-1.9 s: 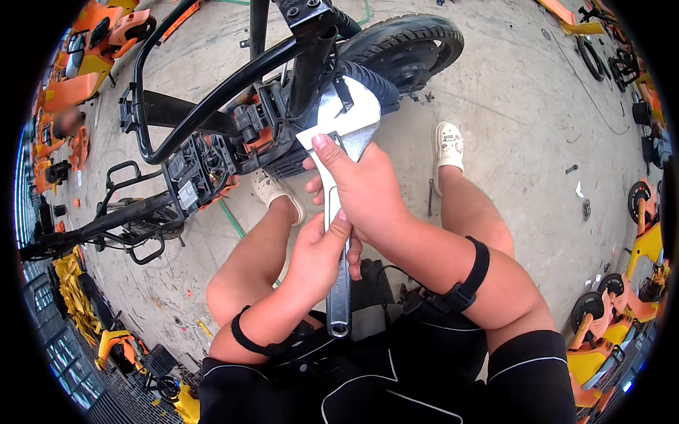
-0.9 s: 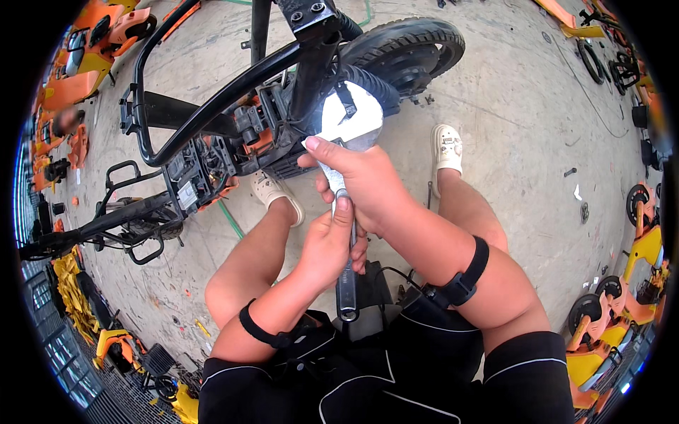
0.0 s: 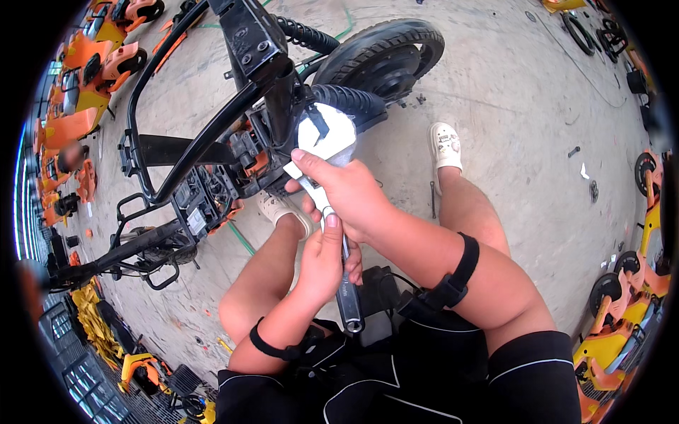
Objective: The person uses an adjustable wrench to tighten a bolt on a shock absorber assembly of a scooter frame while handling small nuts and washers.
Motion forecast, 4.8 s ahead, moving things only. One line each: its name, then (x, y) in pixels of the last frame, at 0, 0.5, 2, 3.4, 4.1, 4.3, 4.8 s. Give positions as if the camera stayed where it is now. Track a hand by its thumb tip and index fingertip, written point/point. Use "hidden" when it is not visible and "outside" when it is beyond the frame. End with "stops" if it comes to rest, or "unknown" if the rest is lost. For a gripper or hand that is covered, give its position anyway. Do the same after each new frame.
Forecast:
large silver adjustable wrench: (328, 210) (322, 220) (326, 241) (330, 222) (326, 221) (328, 225) (334, 242)
left hand: (329, 215)/(352, 242) (326, 231)/(342, 244) (307, 240)/(348, 260) (314, 232)/(353, 236) (335, 226)/(342, 262) (341, 225)/(347, 261) (356, 218)/(363, 254)
right hand: (300, 151)/(298, 178) (303, 142)/(300, 165) (314, 145)/(310, 177) (319, 140)/(329, 153) (333, 106)/(315, 145) (336, 106)/(315, 139) (331, 101)/(302, 126)

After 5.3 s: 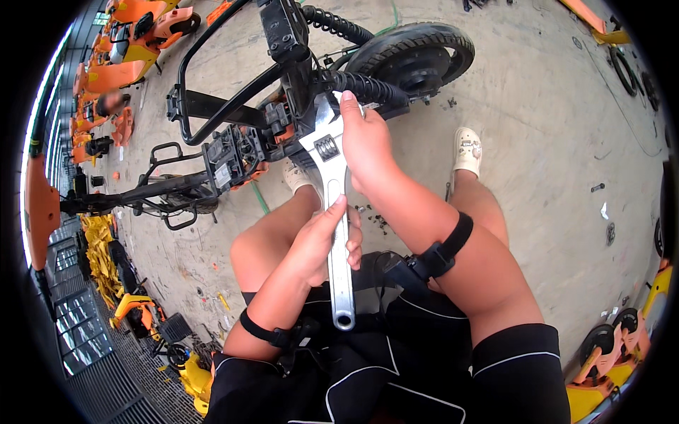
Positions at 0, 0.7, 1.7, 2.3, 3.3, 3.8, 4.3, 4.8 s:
large silver adjustable wrench: (336, 201) (338, 185) (336, 182) (332, 182) (326, 194) (332, 190) stops
left hand: (344, 199)/(355, 224) (351, 191)/(353, 213) (349, 187)/(343, 216) (344, 187)/(343, 216) (342, 189)/(341, 215) (343, 196)/(347, 214) (346, 191)/(346, 213) (344, 194)/(339, 217)
right hand: (349, 97)/(339, 123) (343, 91)/(351, 111) (335, 79)/(339, 113) (340, 84)/(337, 114) (342, 82)/(328, 100) (359, 101)/(351, 112) (327, 124)/(362, 101) (330, 123)/(366, 99)

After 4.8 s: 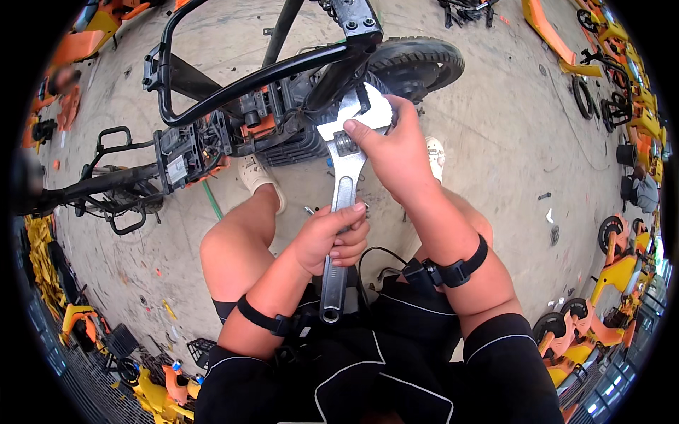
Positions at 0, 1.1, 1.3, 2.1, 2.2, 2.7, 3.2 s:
large silver adjustable wrench: (344, 193) (356, 204) (362, 206) (346, 195) (341, 202) (360, 207) (406, 192)
left hand: (358, 202)/(352, 226) (372, 196)/(362, 215) (378, 197)/(367, 215) (370, 205)/(362, 212) (367, 211)/(359, 218) (374, 223)/(373, 221) (109, 219)/(99, 202)
right hand: (351, 124)/(382, 104) (349, 133)/(406, 96) (354, 133)/(403, 94) (341, 142)/(399, 100) (331, 156)/(392, 105) (344, 202)/(347, 201) (409, 160)/(401, 149)

